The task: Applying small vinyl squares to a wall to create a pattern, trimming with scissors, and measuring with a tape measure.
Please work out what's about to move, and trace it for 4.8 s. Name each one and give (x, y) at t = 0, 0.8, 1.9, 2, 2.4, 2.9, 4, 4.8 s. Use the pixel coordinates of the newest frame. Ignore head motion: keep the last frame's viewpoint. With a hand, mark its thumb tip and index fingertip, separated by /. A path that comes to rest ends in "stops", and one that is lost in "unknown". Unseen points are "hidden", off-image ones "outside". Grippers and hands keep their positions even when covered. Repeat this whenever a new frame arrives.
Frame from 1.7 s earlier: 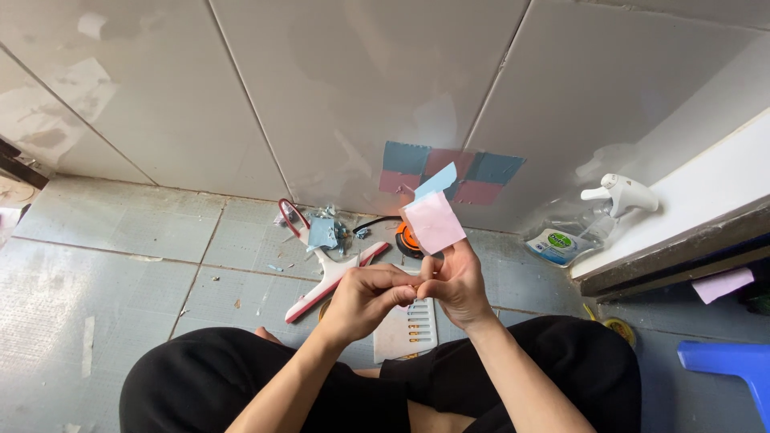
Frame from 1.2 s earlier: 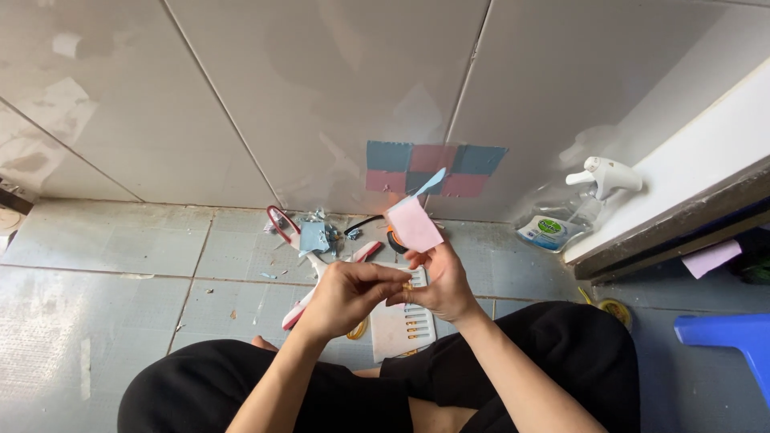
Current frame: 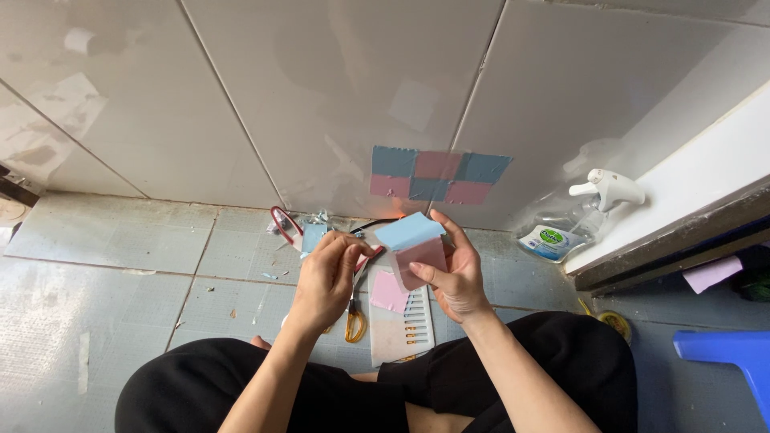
blue vinyl square: (409, 231) (407, 238) (397, 246) (387, 247) (391, 246) (397, 244) (416, 218) (406, 227)
pink vinyl square: (421, 263) (415, 266) hidden hidden (403, 299) (404, 290) (399, 263) (393, 274)
left hand: (355, 244)/(372, 253) (359, 249)/(362, 227) (397, 282)/(422, 254) (403, 282)/(425, 257) (402, 277)/(418, 265) (389, 272)/(408, 261) (369, 252)/(376, 247) (377, 256)/(390, 240)
right hand: (413, 266)/(436, 216) (405, 263)/(418, 228) (398, 273)/(396, 264) (397, 274)/(395, 263) (395, 273)/(394, 272) (407, 261)/(402, 256) (416, 253)/(419, 225) (395, 266)/(393, 249)

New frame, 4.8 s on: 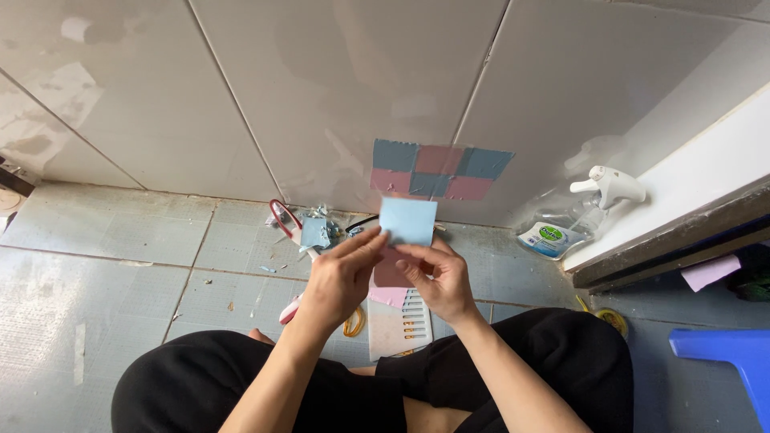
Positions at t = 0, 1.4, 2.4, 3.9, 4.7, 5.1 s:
blue vinyl square: (408, 223) (383, 234) (384, 245) (424, 210) (425, 216) (425, 221)
pink vinyl square: (393, 269) (398, 289) (386, 297) (416, 262) (406, 258) (413, 261)
left hand: (378, 251)/(391, 235) (399, 274)/(412, 266) (422, 294)/(427, 296) (401, 250)/(393, 226) (390, 241)/(394, 243) (397, 247)/(403, 254)
right hand: (396, 262)/(394, 245) (405, 267)/(399, 270) (405, 294)/(420, 286) (424, 262)/(441, 213) (431, 222)/(424, 235) (433, 225)/(421, 236)

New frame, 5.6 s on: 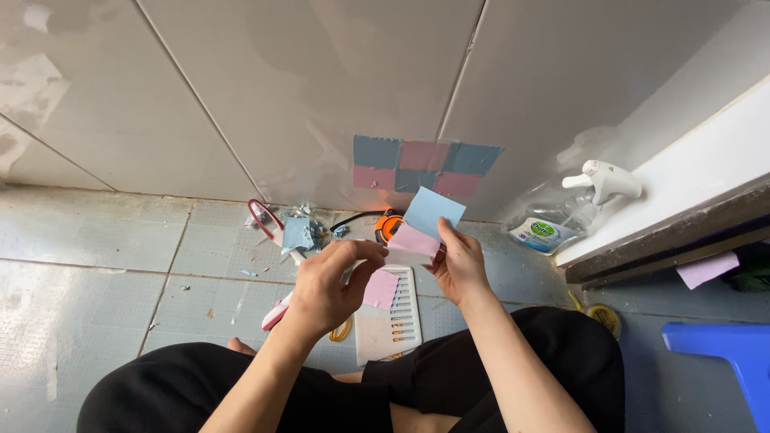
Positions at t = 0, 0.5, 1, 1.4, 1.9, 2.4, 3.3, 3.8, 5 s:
blue vinyl square: (433, 213) (406, 231) (401, 231) (388, 238) (374, 260) (368, 253) (363, 274) (366, 276) (372, 248)
pink vinyl square: (413, 243) (400, 269) (400, 267) (400, 264) (399, 287) (406, 267) (397, 267) (400, 269) (383, 287)
clear backing film: (403, 256) (358, 229) (353, 241) (350, 210) (346, 175) (346, 181) (366, 202) (379, 201) (332, 171)
left hand: (376, 259)/(381, 263) (348, 233)/(321, 207) (339, 226)/(329, 220) (362, 236)/(299, 183) (367, 258)/(337, 191) (361, 262)/(340, 194) (365, 251)/(347, 203) (372, 261)/(362, 210) (342, 231)/(314, 191)
right hand: (439, 221)/(427, 232) (395, 252)/(407, 246) (391, 259)/(405, 230) (388, 271)/(392, 238) (383, 287)/(380, 237) (391, 259)/(399, 248) (386, 257)/(388, 253) (389, 248)/(387, 255) (389, 294)/(396, 288)

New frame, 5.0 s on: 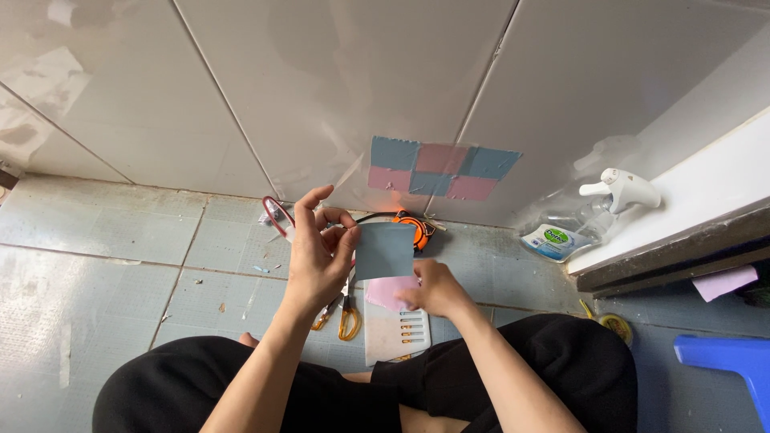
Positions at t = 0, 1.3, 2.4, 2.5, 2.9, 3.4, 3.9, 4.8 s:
blue vinyl square: (385, 250) (379, 250) (359, 229) (365, 235) (383, 250) (383, 246) (398, 263) (420, 316)
pink vinyl square: (395, 290) (404, 267) stops
clear backing film: (349, 172) (367, 195) (325, 182) (340, 181) (378, 196) (389, 214) (404, 238) (373, 185)
left hand: (356, 232)/(330, 192) (372, 244)/(345, 197) (347, 227)/(310, 189) (354, 233)/(319, 191) (367, 260)/(356, 200) (357, 261)/(370, 220) (367, 267)/(390, 240) (382, 255)/(364, 197)
right hand: (398, 297)/(405, 291) (400, 259)/(402, 255) (421, 238)/(423, 232) (420, 239)/(420, 232) (420, 253)/(414, 235) (419, 237)/(413, 235) (435, 234)/(402, 247) (411, 246)/(412, 235)

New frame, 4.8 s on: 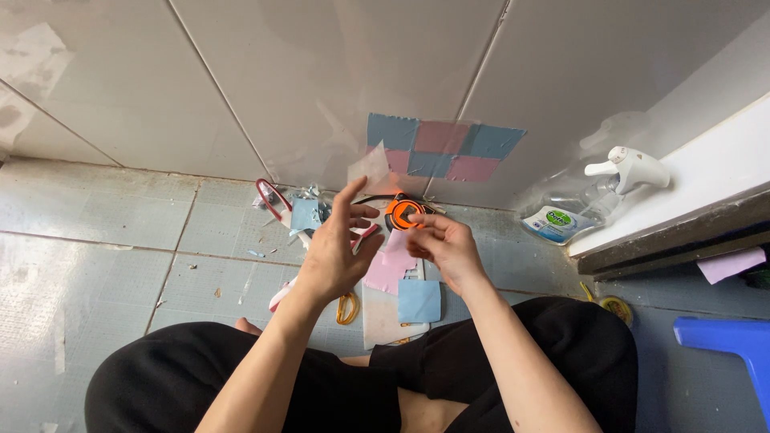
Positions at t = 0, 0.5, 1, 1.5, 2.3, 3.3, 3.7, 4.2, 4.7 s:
blue vinyl square: (419, 301) (419, 305) (388, 282) (400, 240) (406, 233) (470, 218) (474, 220) (451, 233) (446, 242)
clear backing film: (369, 166) (356, 168) (385, 196) (380, 164) (383, 181) hidden hidden (376, 198) (375, 208)
yellow-handled scissors: (346, 307) (346, 307) (346, 307) (346, 307) (346, 307) (347, 281) (365, 249) (375, 261) (374, 268)
left hand: (380, 240)/(361, 179) (374, 237)/(349, 182) (385, 268)/(377, 201) (373, 233)/(356, 170) (379, 227)/(362, 185) (331, 290)/(332, 242) (367, 274)/(341, 218) (365, 289)/(359, 207) (364, 296)/(364, 216)
right hand: (409, 230)/(411, 219) (417, 298)/(420, 288) (382, 274)/(399, 270) (438, 228)/(418, 208) (423, 244)/(407, 228) (458, 209)/(473, 199) (463, 213)/(476, 201) (443, 236)/(455, 225) (438, 245)/(447, 234)

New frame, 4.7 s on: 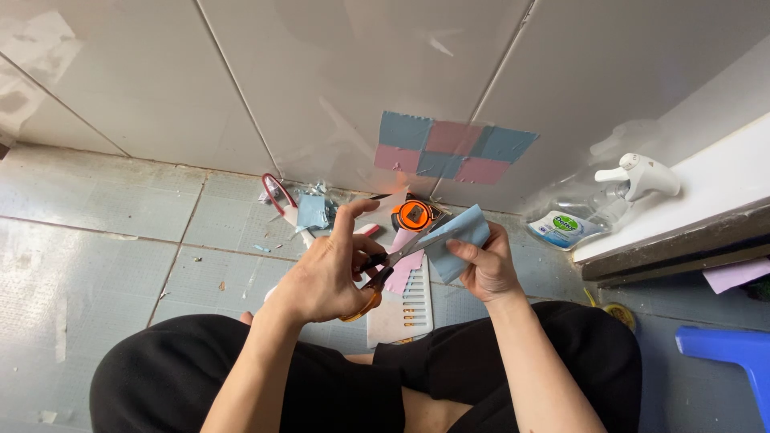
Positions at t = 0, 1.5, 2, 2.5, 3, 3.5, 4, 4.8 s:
blue vinyl square: (456, 242) (450, 236) (449, 240) (447, 241) (445, 243) (452, 239) (438, 244) (441, 241)
right hand: (446, 245)/(455, 234) (474, 236)/(463, 222) (441, 230)/(457, 239) (438, 231)/(454, 236) (434, 233)/(450, 239) (440, 224)/(459, 234) (426, 236)/(443, 241) (431, 234)/(444, 238)

